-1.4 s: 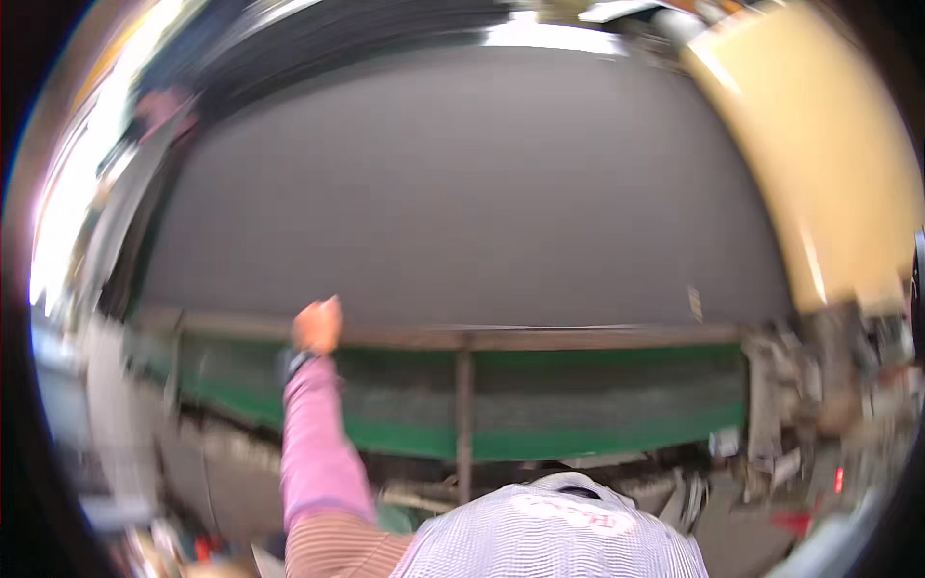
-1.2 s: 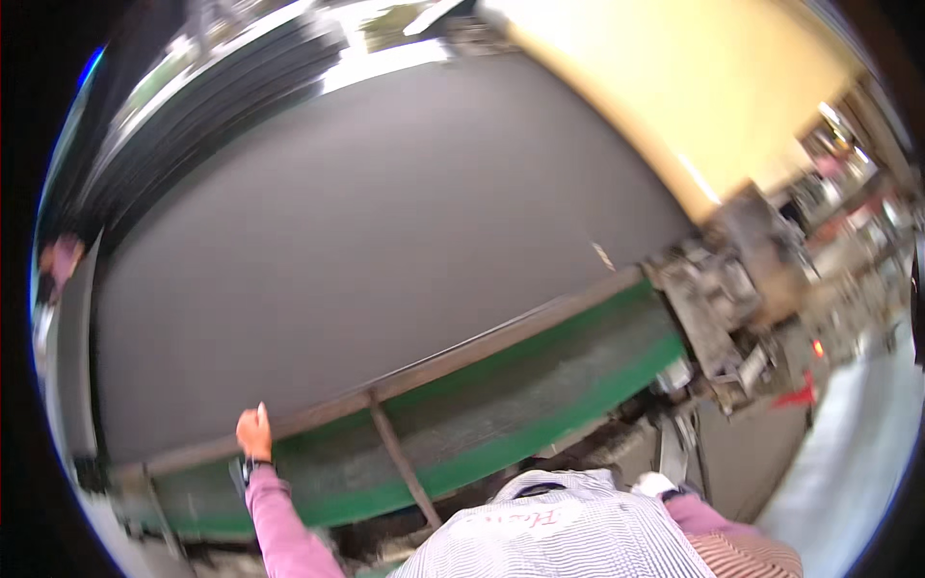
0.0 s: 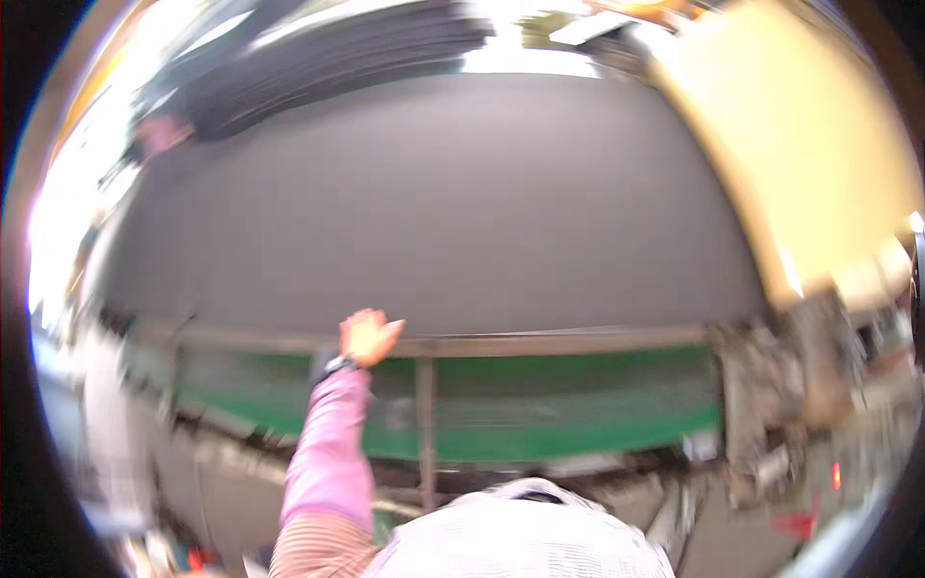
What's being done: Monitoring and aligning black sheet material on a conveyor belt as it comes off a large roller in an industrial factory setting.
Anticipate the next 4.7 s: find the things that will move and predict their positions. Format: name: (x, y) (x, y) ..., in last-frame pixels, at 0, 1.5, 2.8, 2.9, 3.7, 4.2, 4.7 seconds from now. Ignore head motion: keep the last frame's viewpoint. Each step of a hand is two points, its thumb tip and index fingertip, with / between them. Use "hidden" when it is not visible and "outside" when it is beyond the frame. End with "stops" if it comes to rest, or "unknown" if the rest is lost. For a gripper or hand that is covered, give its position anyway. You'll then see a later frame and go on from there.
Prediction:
large black sheet: (448, 202) (521, 219) (521, 219) (521, 219) hidden hidden hidden
large black sheet: (156, 238) (219, 250) (417, 200) (453, 206) (448, 200) stops
left hand: (390, 327)/(373, 326) (335, 326)/(318, 310) (335, 333)/(330, 331) (354, 337)/(345, 330) (535, 324)/(522, 317) (410, 317)/(393, 312) (363, 335)/(371, 321)
right hand: (614, 529)/(616, 530) (613, 538)/(614, 540) (614, 519)/(617, 525) (603, 526)/(607, 532) (619, 535)/(622, 535) (632, 532)/(636, 539) outside

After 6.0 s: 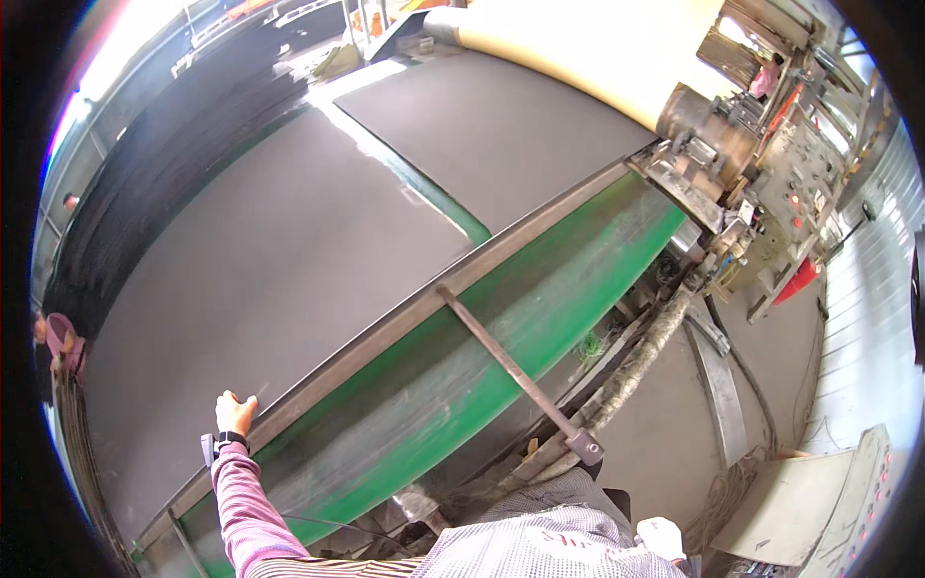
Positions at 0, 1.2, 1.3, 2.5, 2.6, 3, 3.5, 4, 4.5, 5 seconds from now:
large black sheet: (253, 282) (381, 202) (388, 201) (396, 196) stops
large black sheet: hidden hidden hidden (139, 413) (139, 413) (139, 413) (191, 334) (239, 295) (284, 243) (353, 207)
left hand: (251, 399)/(233, 401) (320, 344)/(306, 359) (339, 331)/(322, 348) (317, 371)/(301, 362) (326, 366)/(311, 357) (393, 313)/(384, 292) (273, 371)/(244, 368) (339, 328)/(337, 315) (236, 394)/(235, 405) (350, 332)/(333, 345)
right hand: (644, 524)/(641, 531) (547, 488)/(547, 492) (549, 483)/(550, 491) (554, 479)/(552, 487) (554, 480)/(552, 487) (563, 482)/(560, 487) (563, 476)/(558, 483) stops

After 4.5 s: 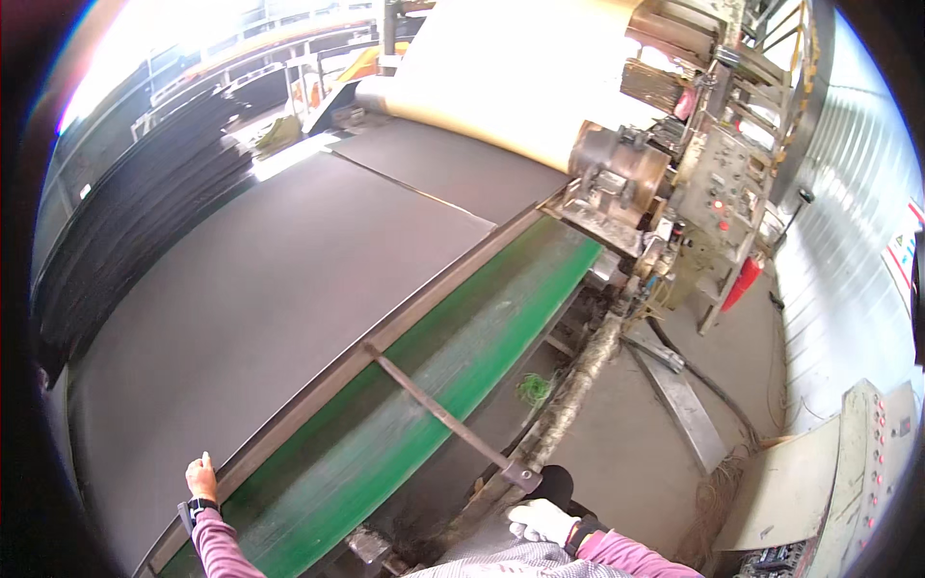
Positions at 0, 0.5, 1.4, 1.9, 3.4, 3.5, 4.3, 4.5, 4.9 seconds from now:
large black sheet: (238, 311) (292, 275) (410, 195) (410, 195) (410, 195) (410, 195) (410, 195) (410, 195) hidden
large black sheet: hidden hidden hidden hidden (198, 349) (209, 335) (290, 277) (288, 273) (384, 230)
left hand: (204, 452)/(204, 463) (300, 390)/(286, 402) (312, 365)/(315, 351) (261, 407)/(256, 408) (228, 431)/(205, 430) (240, 420)/(217, 418) (208, 447)/(206, 455) (250, 423)/(245, 437) (333, 358)/(315, 374)

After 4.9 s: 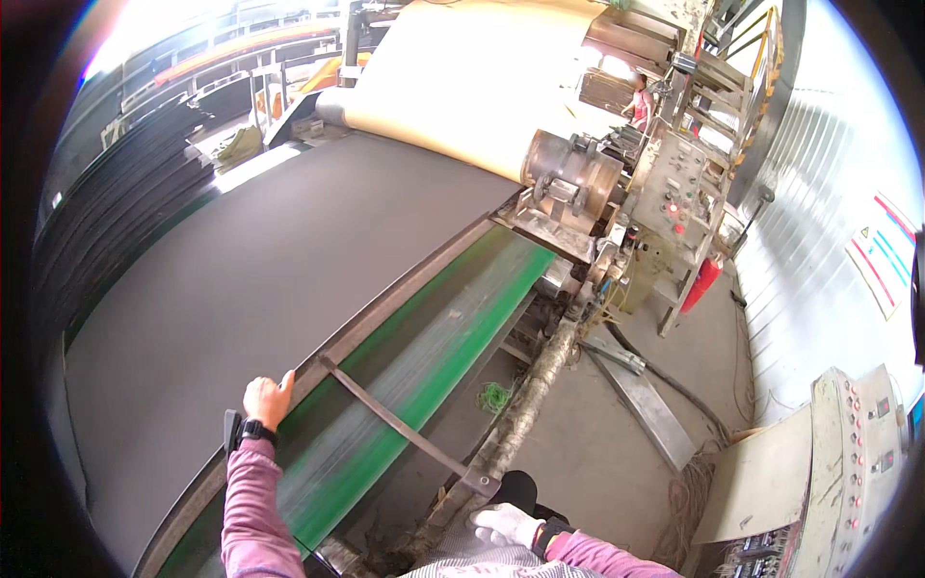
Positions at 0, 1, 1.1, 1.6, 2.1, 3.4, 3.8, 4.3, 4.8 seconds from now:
large black sheet: hidden hidden hidden (107, 425) (135, 391) (235, 294) (269, 283) (255, 284) (255, 284)
left hand: (288, 373)/(272, 391) (226, 390)/(223, 388) (234, 398)/(232, 401) (272, 399)/(266, 389) (188, 424)/(173, 427) (168, 480)/(168, 484) (223, 440)/(217, 452) (223, 426)/(221, 410) (233, 430)/(230, 417)

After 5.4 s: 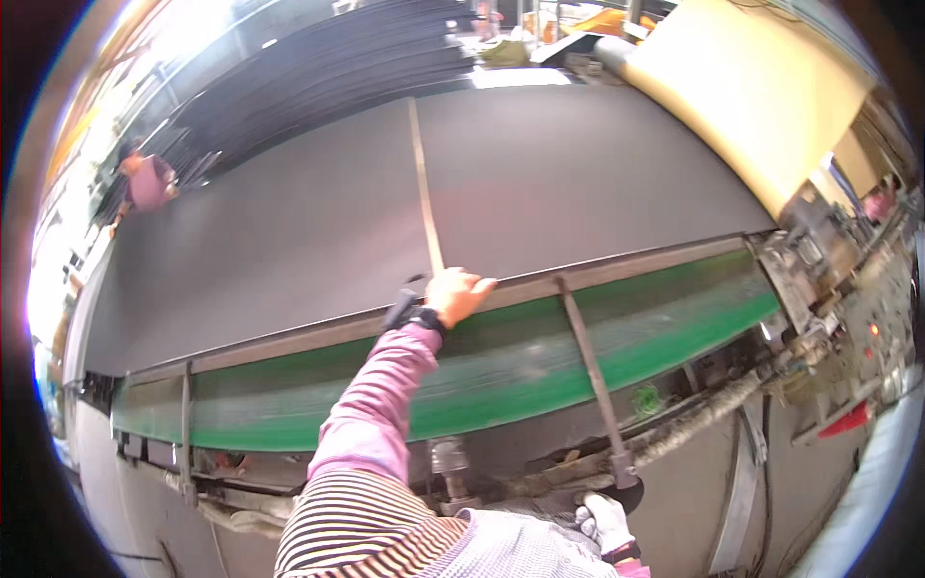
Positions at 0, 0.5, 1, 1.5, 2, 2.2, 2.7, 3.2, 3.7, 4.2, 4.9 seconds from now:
large black sheet: (267, 238) (323, 222) (379, 193) (431, 197) (508, 182) (542, 180) (582, 185) stops
large black sheet: hidden hidden hidden hidden hidden hidden hidden (185, 251) (185, 251) (245, 249) (366, 206)
left hand: (488, 281)/(473, 283) (319, 302)/(296, 293) (381, 296)/(362, 289) (301, 294)/(293, 304) (410, 295)/(393, 299) (480, 282)/(450, 285) (521, 265)/(533, 247) (418, 300)/(424, 290) (444, 281)/(446, 267) (412, 268)/(403, 242) (435, 288)/(414, 270)

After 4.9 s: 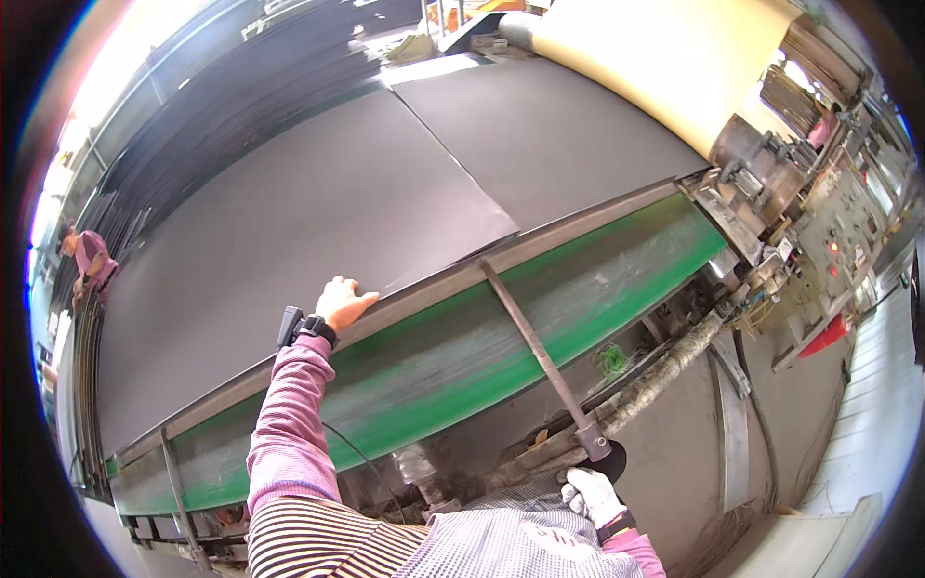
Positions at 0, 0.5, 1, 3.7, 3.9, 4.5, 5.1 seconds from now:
large black sheet: (289, 231) (344, 206) (409, 186) (541, 140) stops
large black sheet: hidden hidden hidden (264, 241) (284, 233) (356, 208) (432, 178)
left hand: (374, 297)/(352, 283) (253, 336)/(248, 348) (361, 310)/(352, 304) (308, 300)/(287, 299) (328, 299)/(305, 296) (303, 296)/(300, 300) (372, 296)/(355, 307)

